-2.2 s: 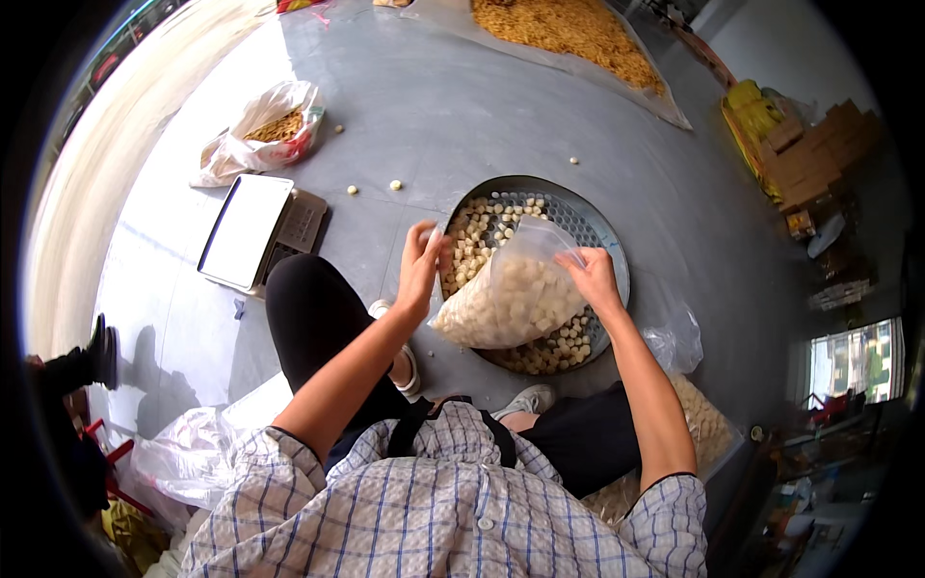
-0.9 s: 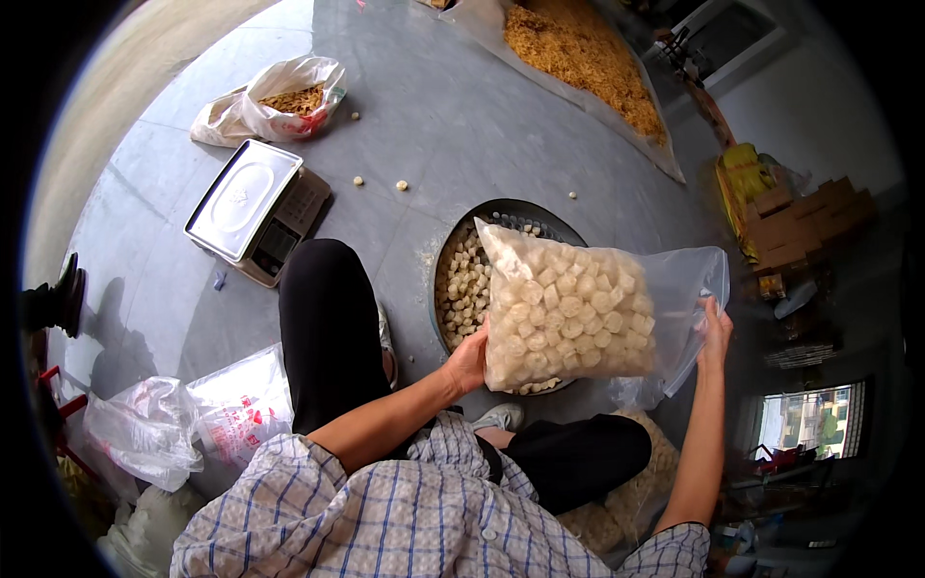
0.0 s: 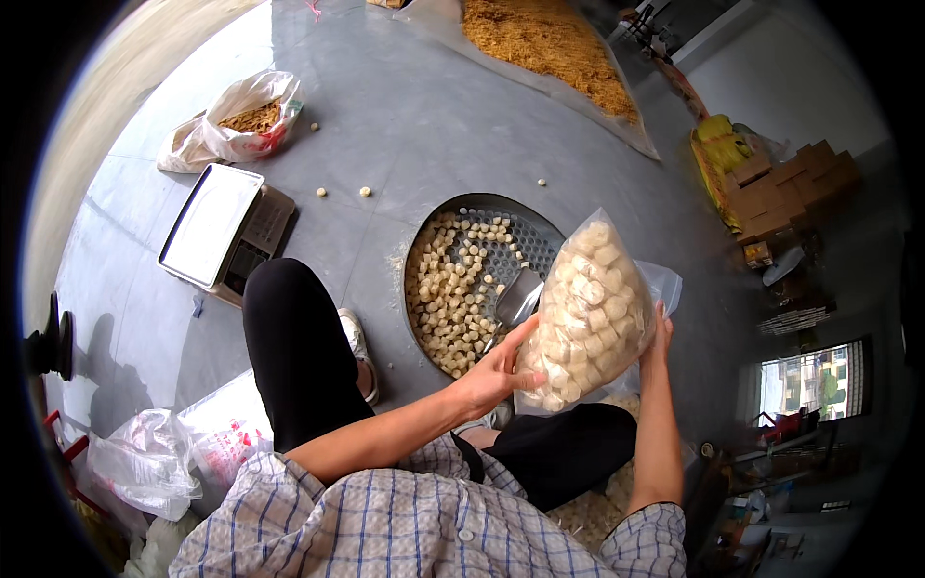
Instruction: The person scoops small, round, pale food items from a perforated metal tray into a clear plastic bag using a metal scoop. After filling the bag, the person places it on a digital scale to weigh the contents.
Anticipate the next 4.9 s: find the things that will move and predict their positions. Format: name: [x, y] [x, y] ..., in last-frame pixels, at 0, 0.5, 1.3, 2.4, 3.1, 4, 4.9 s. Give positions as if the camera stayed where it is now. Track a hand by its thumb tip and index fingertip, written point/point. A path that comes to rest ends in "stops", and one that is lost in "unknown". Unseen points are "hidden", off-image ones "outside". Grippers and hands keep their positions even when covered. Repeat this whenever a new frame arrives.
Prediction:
clear zip bag filled with pale round pieces: [590, 318] [609, 315] [625, 329] [517, 262] [432, 297] [545, 261] [509, 152]
left hand: [547, 381]/[542, 317] [562, 410]/[558, 302] [566, 394]/[570, 261] [479, 304]/[481, 266] [398, 274]/[422, 272] [477, 196]/[496, 192] [498, 111]/[510, 120]
right hand: [659, 301]/[648, 304] [622, 299]/[607, 296] [598, 310]/[586, 301] [547, 301]/[543, 285] [518, 312]/[509, 302] [553, 279]/[571, 249] [602, 171]/[577, 134]

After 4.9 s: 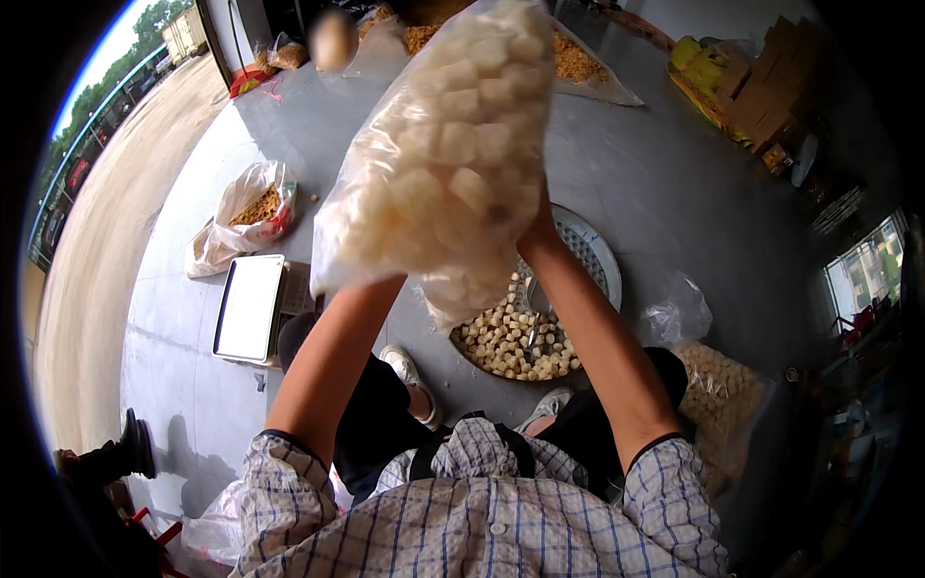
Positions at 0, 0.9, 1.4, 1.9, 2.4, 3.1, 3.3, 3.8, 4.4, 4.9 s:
clear zip bag filled with pale round pieces: [441, 159] [474, 284] [500, 274] [485, 284] [475, 291] [491, 280] [500, 244] [447, 188] [391, 289] [412, 282]
left hand: [408, 133]/[438, 133] [435, 253]/[453, 230] [507, 314]/[474, 252] [453, 278]/[449, 279] [439, 260]/[435, 273] [481, 263]/[469, 288] [457, 163]/[470, 190] [287, 90]/[330, 78] [319, 267]/[338, 262] [325, 272]/[345, 268]
right hand: [523, 137]/[496, 116] [481, 287]/[483, 268] [517, 290]/[500, 294] [511, 284]/[515, 291] [500, 263]/[506, 269] [514, 247]/[521, 265] [587, 230]/[566, 217] [525, 287]/[487, 278] [512, 301]/[496, 295] [528, 279]/[529, 318]

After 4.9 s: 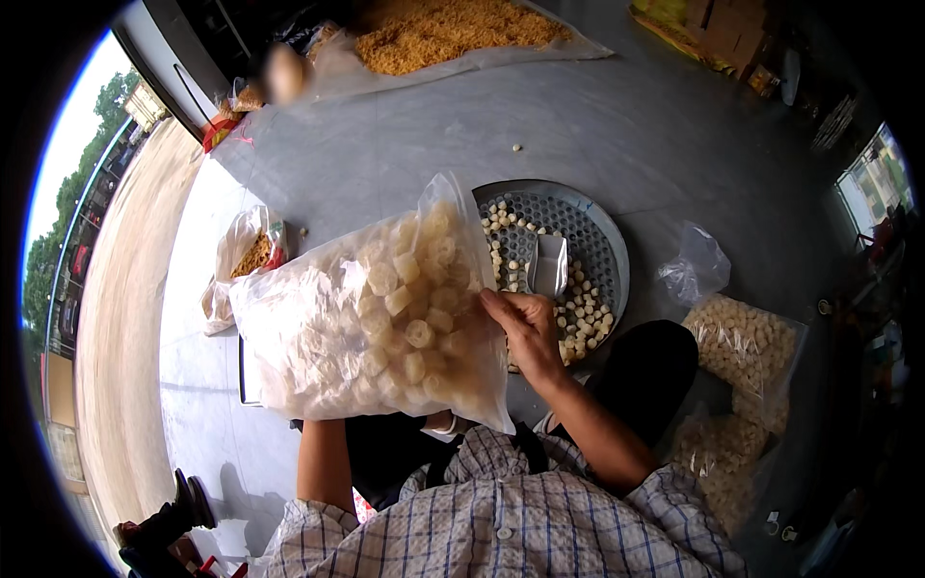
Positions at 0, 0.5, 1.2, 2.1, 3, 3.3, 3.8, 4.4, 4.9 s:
clear zip bag filled with pale round pieces: [379, 315] [385, 315] [389, 317] [384, 317] [397, 319] [395, 317] [397, 321] [398, 285] [425, 291]
left hand: [304, 320]/[321, 311] [306, 323]/[322, 313] [354, 317]/[374, 307] [355, 324]/[375, 314] [365, 320]/[385, 310] [363, 318]/[383, 307] [367, 316]/[389, 305] [409, 271]/[441, 255] [430, 289]/[472, 273]
right hand: [488, 290]/[501, 329] [496, 286]/[479, 308] [490, 284]/[507, 315] [488, 285]/[497, 306] [490, 279]/[491, 302] [501, 276]/[492, 296] [491, 315]/[496, 333] [448, 228]/[443, 247] [460, 237]/[460, 243]

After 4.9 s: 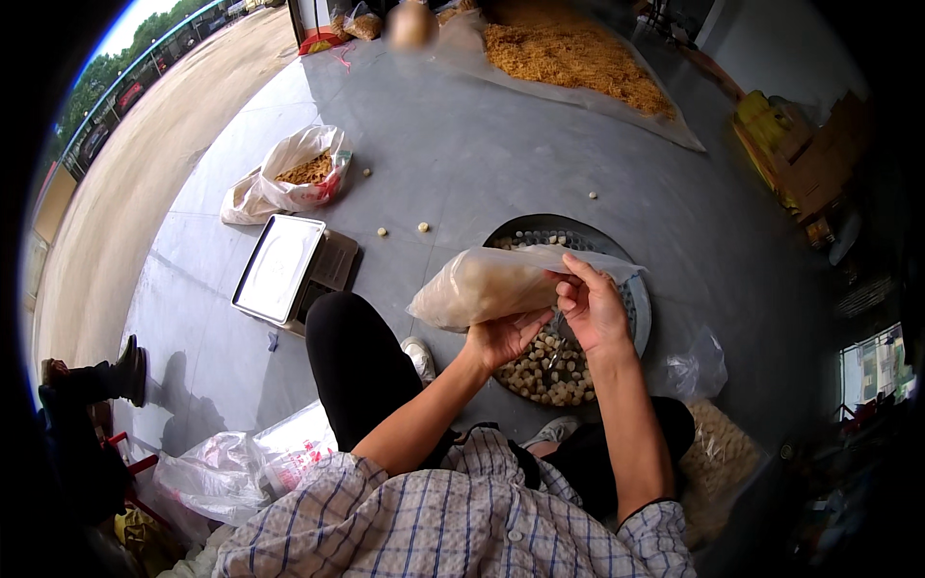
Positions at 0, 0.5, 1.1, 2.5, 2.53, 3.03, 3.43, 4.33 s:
clear zip bag filled with pale round pieces: [499, 285] [500, 296] [533, 318] [609, 312] [618, 315] [732, 366] [734, 445] [638, 522]
left hand: [494, 285]/[535, 288] [495, 321]/[529, 325] [475, 293]/[510, 327] [467, 303]/[474, 303] [467, 305]/[475, 304] [458, 313]/[467, 311] [455, 309]/[463, 308] [461, 326]/[467, 326]
right hand: [570, 255]/[563, 259] [568, 268]/[564, 271] [611, 321]/[606, 327] [685, 276]/[680, 278] [694, 280]/[689, 283] [781, 371]/[777, 372] [775, 471]/[773, 477] [683, 559]/[687, 563]

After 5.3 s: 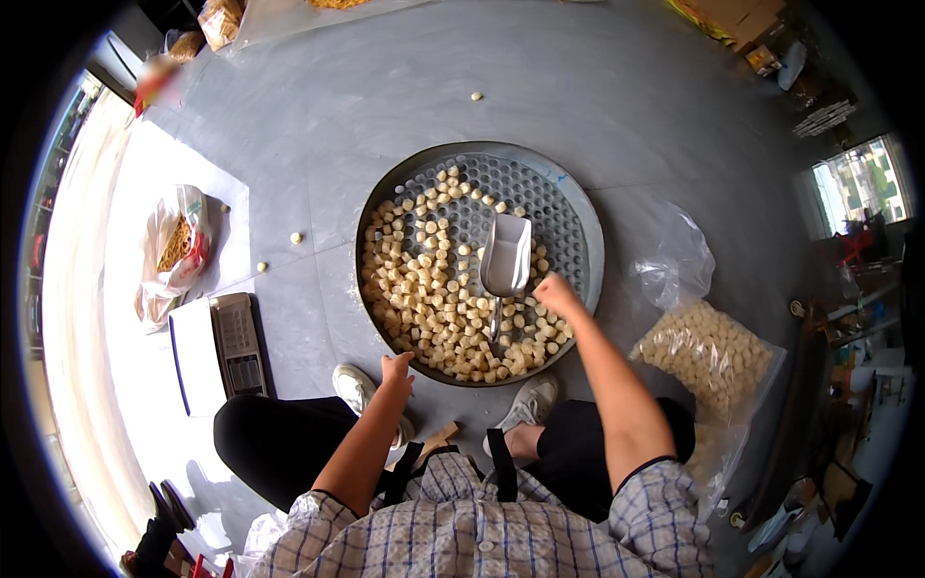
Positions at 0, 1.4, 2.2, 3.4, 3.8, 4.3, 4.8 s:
round perforated metal tray: [480, 263] [486, 270] [490, 250] [478, 287] [467, 289] [472, 284] [478, 281]
metal scoop: [506, 259] [582, 231] [623, 164] [574, 267] [561, 266] stops
empty clear plastic bag: [673, 260] [673, 260] [673, 260] [673, 260] [673, 260] [693, 230] [658, 226]
left hand: [414, 353]/[396, 351] [409, 363]/[386, 358] [412, 362]/[404, 353] [390, 380]/[391, 379] [381, 379]/[381, 380] [393, 366]/[362, 356] [433, 320]/[410, 293]
right hand: [537, 290]/[547, 299] [611, 269]/[619, 270] [628, 233]/[639, 237] [599, 305]/[607, 304] [617, 286]/[634, 271] [707, 276]/[709, 268] [725, 197]/[709, 180]

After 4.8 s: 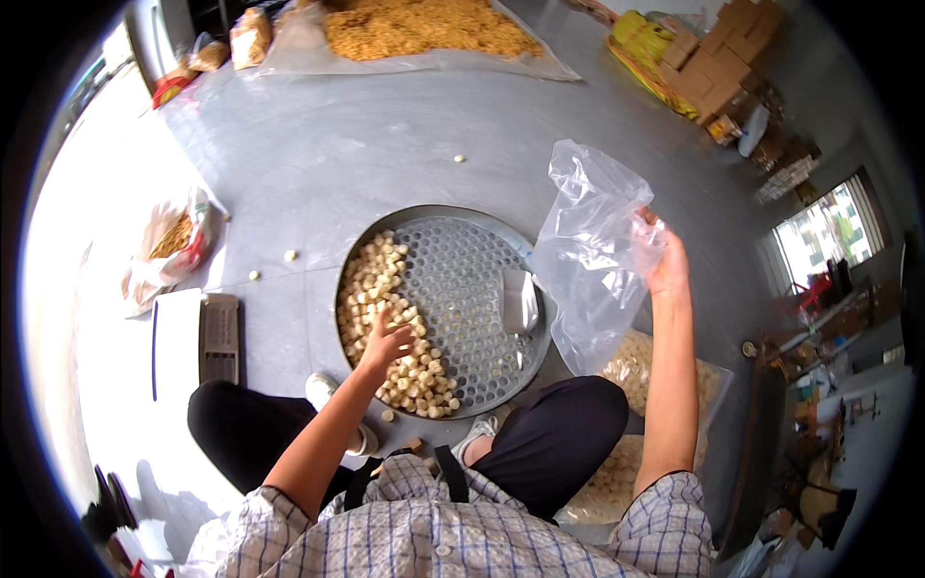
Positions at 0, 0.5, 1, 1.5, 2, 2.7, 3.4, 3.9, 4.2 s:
empty clear plastic bag: [596, 253] [494, 251] [421, 228] [333, 257] [265, 294] [273, 290] [311, 319] stops
left hand: [408, 330]/[388, 310] [390, 313]/[411, 307] [300, 290]/[302, 279] [230, 273]/[238, 267] [178, 305]/[185, 298] [245, 325]/[252, 298] [340, 354]/[338, 356] [358, 368]/[340, 342] [349, 360]/[343, 345]
right hand: [647, 224]/[635, 212] [602, 211]/[585, 203] [567, 241]/[564, 239] [500, 230]/[513, 225] [377, 288]/[389, 276] [448, 341]/[461, 332] [412, 385]/[436, 365] [414, 383]/[428, 370] [405, 357]/[412, 346]

